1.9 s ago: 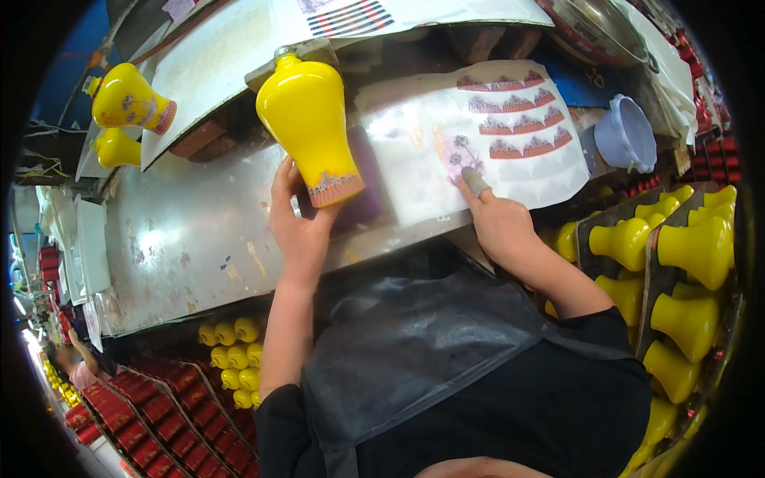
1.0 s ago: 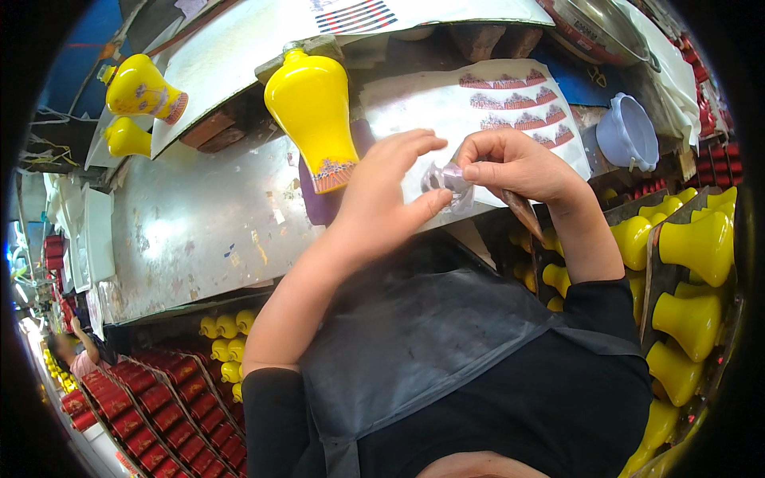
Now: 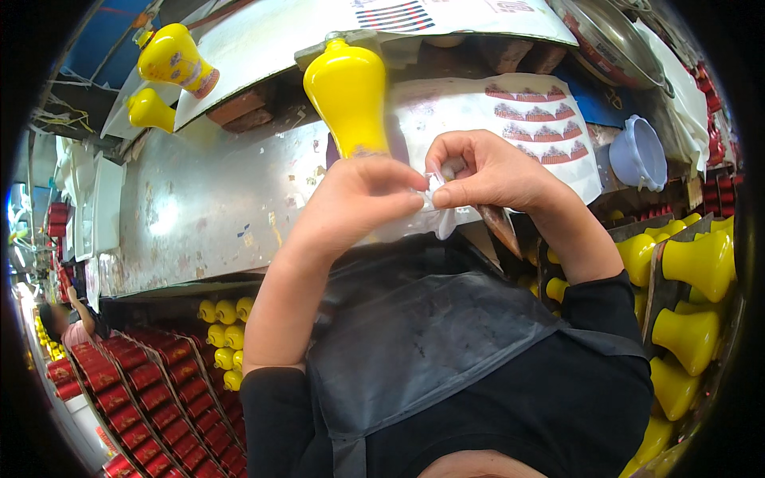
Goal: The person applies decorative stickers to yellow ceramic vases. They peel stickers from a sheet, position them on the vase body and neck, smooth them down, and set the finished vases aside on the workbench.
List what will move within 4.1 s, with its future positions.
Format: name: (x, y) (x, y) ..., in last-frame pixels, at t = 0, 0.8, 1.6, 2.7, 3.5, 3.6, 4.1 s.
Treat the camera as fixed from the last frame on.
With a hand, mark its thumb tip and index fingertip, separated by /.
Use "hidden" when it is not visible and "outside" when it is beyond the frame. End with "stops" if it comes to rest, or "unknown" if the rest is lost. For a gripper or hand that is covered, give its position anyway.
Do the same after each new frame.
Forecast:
translucent lotus flower decal: (436, 201) (371, 175) (420, 107) (389, 31) (359, 103) (355, 104) (385, 54)
brown flat scraper: (500, 228) (491, 202) (510, 137) (472, 20) (476, 44) (476, 45) (478, 62)
left hand: (415, 202)/(419, 191) (360, 175)/(360, 153) (317, 139)/(305, 114) (355, 112)/(321, 92) (349, 83)/(311, 55) (344, 81)/(313, 52) (365, 88)/(370, 72)
right hand: (432, 189)/(429, 178) (419, 163)/(404, 156) (435, 100)/(431, 105) outside (380, 132)/(380, 125) (382, 124)/(377, 116) (382, 34)/(392, 38)

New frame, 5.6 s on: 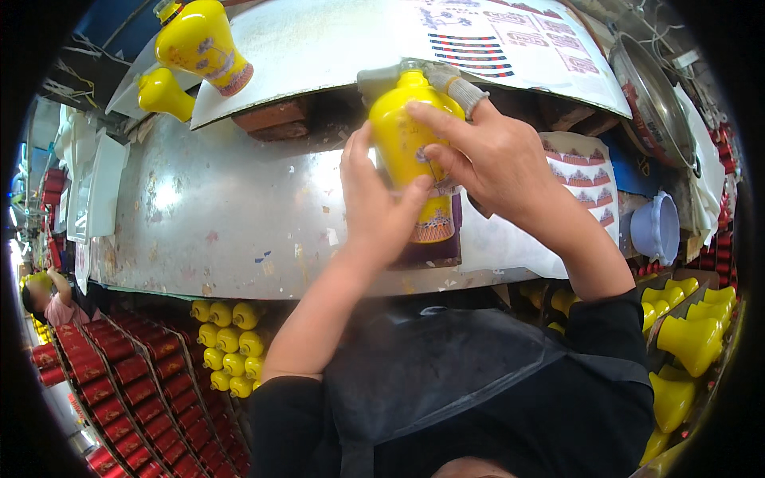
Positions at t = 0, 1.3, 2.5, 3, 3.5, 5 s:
brown flat scraper: (480, 203) (481, 241) (477, 204) (490, 226) (472, 245) (472, 240)
left hand: (418, 175)/(364, 125) (398, 173)/(376, 132) (432, 183)/(389, 110) (408, 181)/(357, 133) (410, 179)/(377, 132) (404, 174)/(369, 136)
right hand: (437, 150)/(421, 107) (445, 177)/(452, 127) (431, 148)/(413, 102) (448, 164)/(458, 99) (438, 176)/(459, 114) (439, 174)/(460, 114)

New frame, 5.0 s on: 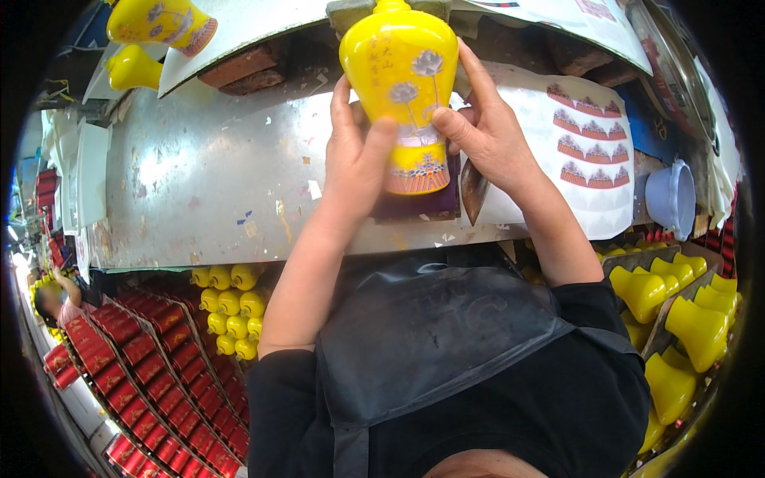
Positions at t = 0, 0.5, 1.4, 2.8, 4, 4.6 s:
brown flat scraper: (472, 191) (469, 191) (469, 192) (476, 195) (410, 98) (464, 74)
left hand: (389, 116)/(349, 76) (385, 115)/(351, 73) (411, 109)/(378, 36) (396, 131)/(342, 64) (416, 143)/(333, 68) (398, 124)/(333, 64)
right hand: (432, 115)/(455, 48) (430, 117)/(456, 49) (427, 121)/(458, 51) (434, 125)/(456, 52) (434, 95)/(418, 65) (464, 67)/(478, 45)

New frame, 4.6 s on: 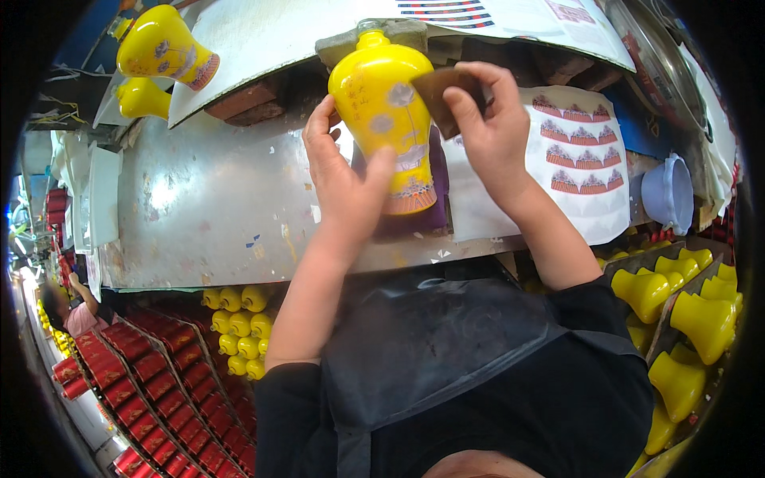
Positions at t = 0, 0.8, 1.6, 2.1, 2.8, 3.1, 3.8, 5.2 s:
yellow ceramic vase: (387, 122) (381, 121) (387, 122) (395, 118) (404, 114) (402, 112) (394, 118) (387, 120)
translucent lotus flower decal: (387, 122) (370, 125) (401, 119) (415, 115) (434, 110) (433, 109) (415, 118) (385, 121)
brown flat scraper: (445, 98) (426, 153) (457, 196) (451, 136) (393, 166) (375, 165) (413, 62) (420, 143)
left hand: (388, 150)/(326, 97) (367, 136)/(328, 94) (369, 150)/(333, 104) (381, 155)/(347, 113) (370, 151)/(356, 107) (359, 154)/(353, 114) (431, 220)/(348, 134) (413, 202)/(362, 136)
right hand: (444, 92)/(456, 69) (439, 164)/(441, 141) (422, 146)/(420, 103) (465, 137)/(476, 104) (420, 202)/(392, 186) (406, 209)/(375, 194) (452, 80)/(430, 58) (424, 153)/(432, 121)

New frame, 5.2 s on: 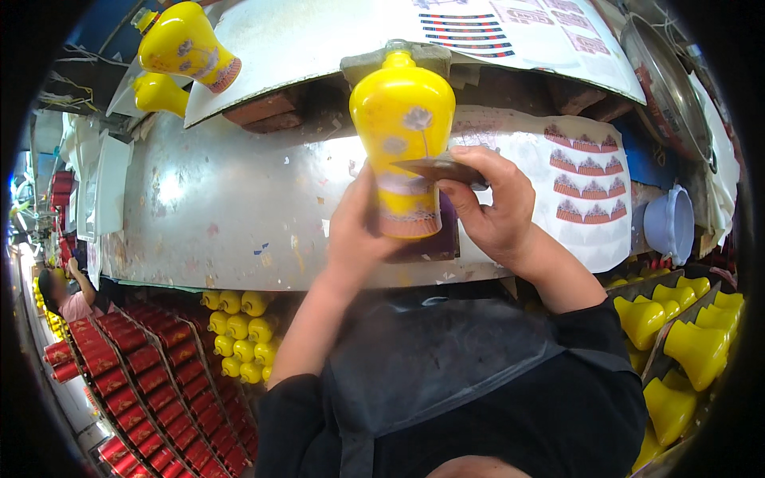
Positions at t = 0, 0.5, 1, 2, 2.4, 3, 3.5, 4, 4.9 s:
translucent lotus flower decal: (402, 142) (425, 146) (416, 149) (419, 149) (421, 155) (419, 156) (418, 154) (427, 157) (414, 144)
brown flat scraper: (436, 170) (465, 80) (452, 178) (473, 172) (458, 187) (459, 187) (462, 187) (430, 102) (410, 213)
left hand: (424, 223)/(378, 155) (415, 118)/(372, 81) (381, 99)/(376, 80) (397, 120)/(375, 80) (392, 92)/(384, 77) (389, 101)/(389, 81) (381, 123)/(374, 79) (415, 144)/(367, 82) (441, 228)/(378, 159)
right hand: (439, 179)/(451, 150) (476, 48)/(459, 47) (420, 134)/(403, 90) (435, 124)/(420, 67) (413, 137)/(429, 73) (413, 141)/(429, 73) (416, 140)/(430, 80) (446, 100)/(429, 69) (447, 217)/(420, 215)

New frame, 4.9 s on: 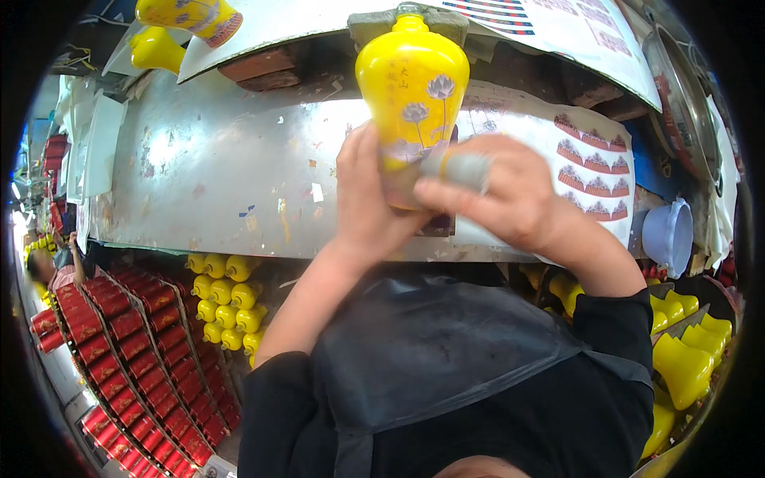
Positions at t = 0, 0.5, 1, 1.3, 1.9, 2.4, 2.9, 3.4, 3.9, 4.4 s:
yellow ceramic vase: (412, 110) (403, 105) (395, 102) (400, 101) (413, 106) (414, 110) (413, 123) (419, 137) (429, 106) (443, 109)
translucent lotus flower decal: (418, 111) (395, 104) (374, 87) (381, 88) (431, 107) (422, 114) (424, 160) (429, 180) (444, 105) (462, 113)
brown flat scraper: (409, 182) (455, 113) (439, 114) (469, 83) (401, 155) (466, 160) (492, 193) (504, 208) (494, 162) (509, 167)
left hand: (438, 203)/(379, 123) (417, 188)/(365, 111) (396, 181)/(363, 116) (410, 189)/(374, 123) (403, 189)/(365, 123) (365, 53)/(383, 40) (354, 95)/(366, 43) (341, 114)/(363, 56) (387, 65)/(384, 47) (234, 22)/(168, 30)
right hand: (447, 191)/(419, 184) (467, 136)/(468, 112) (457, 123)/(464, 88) (474, 94)/(493, 62) (418, 188)/(414, 159) (447, 87)/(452, 61) (464, 118)/(462, 58) (484, 128)/(473, 68) (478, 92)/(474, 68) (500, 109)/(494, 92)

